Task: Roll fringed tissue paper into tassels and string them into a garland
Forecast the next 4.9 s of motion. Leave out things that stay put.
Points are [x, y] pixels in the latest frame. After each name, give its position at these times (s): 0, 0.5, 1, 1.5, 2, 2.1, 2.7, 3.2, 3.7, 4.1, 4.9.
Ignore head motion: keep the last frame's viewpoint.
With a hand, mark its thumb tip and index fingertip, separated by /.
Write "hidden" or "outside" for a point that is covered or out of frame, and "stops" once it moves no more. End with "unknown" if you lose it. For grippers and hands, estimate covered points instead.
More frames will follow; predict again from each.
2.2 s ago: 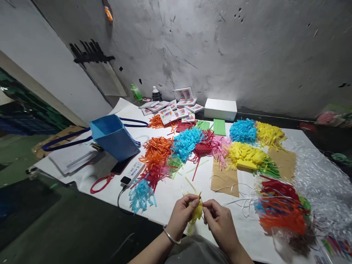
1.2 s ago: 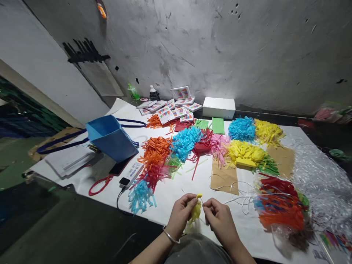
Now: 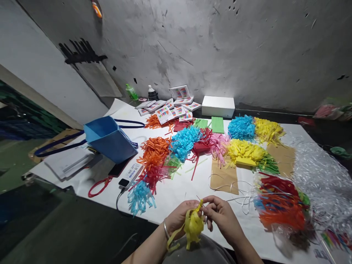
yellow tissue tassel: [193, 225] [194, 219] [178, 185] [181, 195] [186, 209] [184, 211] [192, 223] [194, 228] [194, 227] [200, 213] [195, 223]
light green tissue tassel: [172, 164] [172, 164] [172, 164] [182, 159] [192, 191] [193, 191] [200, 205] [205, 207] [203, 203] [193, 193] [214, 199]
pink tissue tassel: [163, 172] [163, 172] [167, 165] [171, 159] [184, 181] [183, 183] [189, 190] stops
thin white ribbon: [234, 199] [233, 198] [206, 208] [209, 197] [232, 199] [233, 200] [235, 202] [238, 202] [236, 202] [237, 202] [242, 194]
left hand: [201, 203]/[202, 213] [200, 200]/[200, 207] [173, 169]/[174, 170] [179, 169]/[181, 167] [186, 191]/[191, 185] [184, 194]/[189, 187] [201, 197]/[201, 201] [201, 196]/[200, 201] [200, 197]/[198, 201] [201, 209]/[207, 208] [205, 208]/[203, 201]
right hand: [202, 206]/[201, 204] [201, 203]/[199, 198] [206, 197]/[204, 198] [207, 190]/[205, 189] [196, 186]/[196, 189] [199, 187]/[199, 190] [204, 203]/[202, 203] [208, 206]/[207, 209] [207, 205]/[207, 211] [208, 201]/[207, 196] [224, 191]/[221, 191]

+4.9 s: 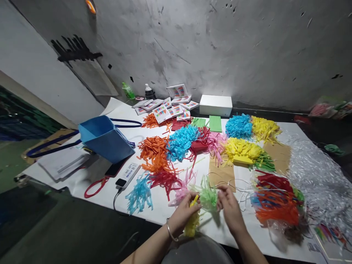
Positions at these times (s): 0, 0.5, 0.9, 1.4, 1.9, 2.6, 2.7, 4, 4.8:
yellow tissue tassel: [192, 221] [196, 219] [197, 221] [196, 231] [204, 216] [201, 193] stops
light green tissue tassel: [208, 197] [202, 183] stops
pink tissue tassel: [183, 190] [183, 190] [183, 190] [183, 190] [183, 184] [199, 221] [199, 224] [196, 220] [198, 210]
red tissue tassel: [163, 180] [163, 180] [163, 180] [163, 180] [163, 180] [163, 180] [163, 180] [163, 180] [156, 180]
thin white ribbon: [238, 191] [234, 195] [234, 195] [233, 196] [235, 210] [236, 196] [237, 197] [234, 198] [227, 189]
left hand: [202, 206]/[200, 199] [200, 195]/[203, 202] [200, 198]/[200, 200] [205, 207]/[203, 212] [193, 195]/[197, 194] [198, 200]/[199, 198] [198, 201]/[200, 199] [202, 209]/[204, 212] [179, 178]/[179, 181]
right hand: [220, 189]/[218, 189] [205, 201]/[202, 203] [204, 204]/[200, 203] [203, 204]/[202, 207] [254, 190]/[254, 192] [208, 203]/[203, 198] [207, 204]/[201, 199] [205, 203]/[202, 198] [225, 195]/[223, 196]

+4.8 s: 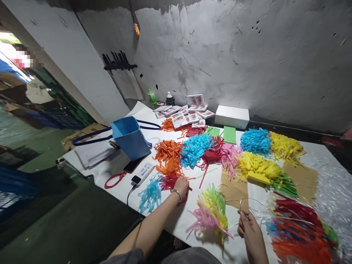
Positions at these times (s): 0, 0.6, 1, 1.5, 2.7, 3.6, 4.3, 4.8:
red tissue tassel: [171, 182] [205, 223] [207, 227] [208, 231] [209, 230] [206, 233] [206, 245] [209, 240]
thin white ribbon: [242, 205] [254, 228] [257, 227] [258, 227] [258, 226] [258, 227] stops
left hand: [190, 184]/[190, 188] [210, 206]/[207, 203] [210, 207]/[210, 211] [210, 206]/[209, 212] [209, 205]/[209, 215] [210, 213]/[209, 218] [217, 223]/[214, 231] [213, 219]/[212, 226]
right hand: [240, 212]/[237, 212] [214, 212]/[209, 213] [218, 215]/[212, 216] [220, 215]/[215, 218] [221, 216]/[217, 219] [221, 221]/[217, 227] [214, 223]/[211, 217] [220, 224]/[219, 231]

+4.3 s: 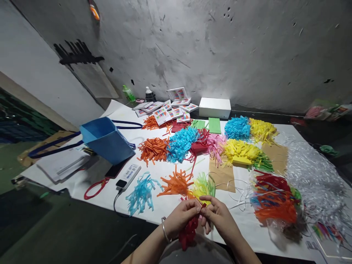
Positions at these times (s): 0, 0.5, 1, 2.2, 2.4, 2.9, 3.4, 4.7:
red tissue tassel: [189, 228] [193, 223] [194, 225] [209, 215] [213, 204] [205, 216] stops
orange tissue tassel: [177, 183] [177, 183] [177, 183] [177, 183] [173, 183] [165, 195] [161, 201] [193, 236]
light blue tissue tassel: [142, 193] [142, 193] [142, 193] [142, 193] [142, 193] [135, 197] [164, 191] [206, 224]
left hand: [203, 207]/[202, 215] [200, 204]/[200, 212] [202, 208]/[201, 215] [196, 200]/[200, 199] [188, 185]/[190, 184] [156, 179]/[157, 176] [169, 180]/[169, 179] [207, 204]/[208, 203]
right hand: [201, 208]/[199, 204] [206, 208]/[207, 214] [208, 208]/[207, 212] [263, 191]/[267, 199] [245, 196]/[247, 196] [213, 206]/[212, 205] [204, 208]/[205, 209] [211, 202]/[207, 198]

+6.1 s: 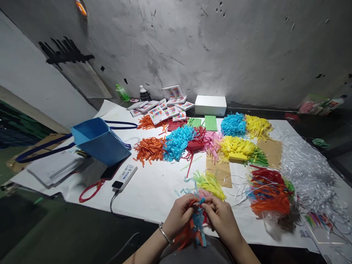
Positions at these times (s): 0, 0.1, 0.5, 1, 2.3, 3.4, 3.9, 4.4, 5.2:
yellow tissue tassel: [211, 186] [211, 186] [211, 186] [211, 186] [211, 186] [211, 186] [211, 186] [247, 173] [246, 175]
light green tissue tassel: [202, 180] [202, 180] [202, 180] [202, 180] [202, 180] [202, 180] [202, 180] [237, 171] [237, 170]
red tissue tassel: [201, 212] [201, 212] [201, 212] [201, 212] [201, 212] hidden hidden [244, 209] [241, 209]
orange tissue tassel: [186, 233] [186, 232] [187, 232] [186, 226] [187, 214] [195, 211] [189, 206] [239, 191] [236, 193]
light blue tissue tassel: [199, 221] [199, 222] [201, 222] [201, 224] [196, 222] [195, 228] [199, 221] [251, 202] [251, 207]
thin white ribbon: [238, 203] [238, 203] [238, 203] [239, 203] [236, 203] [237, 204] [191, 187] [179, 178] [181, 186]
left hand: [196, 205]/[201, 209] [195, 208]/[200, 210] [201, 207]/[205, 204] [196, 193]/[196, 201] [194, 193]/[194, 193] [200, 202]/[200, 205] [179, 176]/[181, 180] [131, 161]/[130, 166] [149, 159]/[146, 162]
right hand: [203, 204]/[201, 206] [201, 204]/[200, 202] [207, 199]/[204, 199] [205, 201]/[203, 208] [202, 200]/[202, 209] [202, 202]/[202, 199] [207, 201]/[204, 203] [259, 183]/[256, 183] [204, 192]/[203, 199]

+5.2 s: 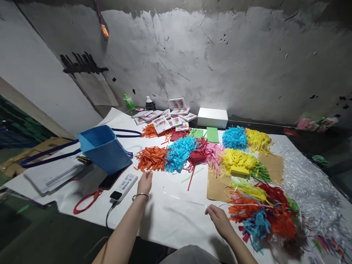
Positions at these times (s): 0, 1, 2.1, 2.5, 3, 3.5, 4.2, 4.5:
yellow tissue tassel: [250, 191] [236, 199] [241, 188] [244, 187] [225, 185] [214, 178] [228, 182] [213, 181]
light green tissue tassel: [240, 185] [242, 199] [244, 184] [248, 188] [229, 185] [218, 178] [234, 183] [218, 177]
pink tissue tassel: [240, 198] [221, 206] [231, 193] hidden hidden hidden [236, 199] [229, 216]
red tissue tassel: [246, 228] [230, 220] hidden hidden [222, 211] [217, 205] [231, 197] [221, 203]
orange tissue tassel: [241, 210] [212, 205] [227, 213] [232, 206] [210, 198] [202, 190] [204, 190] [195, 196]
light blue tissue tassel: [256, 227] [229, 234] [244, 233] [250, 230] [214, 213] [208, 203] [212, 199] [203, 212]
thin white ribbon: [184, 199] [166, 200] [196, 197] [211, 195] [190, 190] [184, 185] [184, 179] [181, 184]
bunch of multicolored tassels: [281, 213] [281, 213] [300, 207] [317, 211] [273, 213] [262, 199] [269, 203] [257, 212]
left hand: [154, 170]/[150, 172] [195, 218]/[198, 211] [218, 208]/[211, 193] [209, 194]/[206, 195] [183, 187]/[182, 188] [171, 181]/[172, 183] [173, 178]/[175, 179] [170, 178]/[172, 180]
right hand: [208, 208]/[206, 216] [199, 208]/[197, 211] [222, 208]/[222, 209] [224, 207]/[220, 205] [243, 203]/[238, 202] [247, 196]/[245, 203] [252, 193]/[250, 199] [247, 191]/[245, 197]

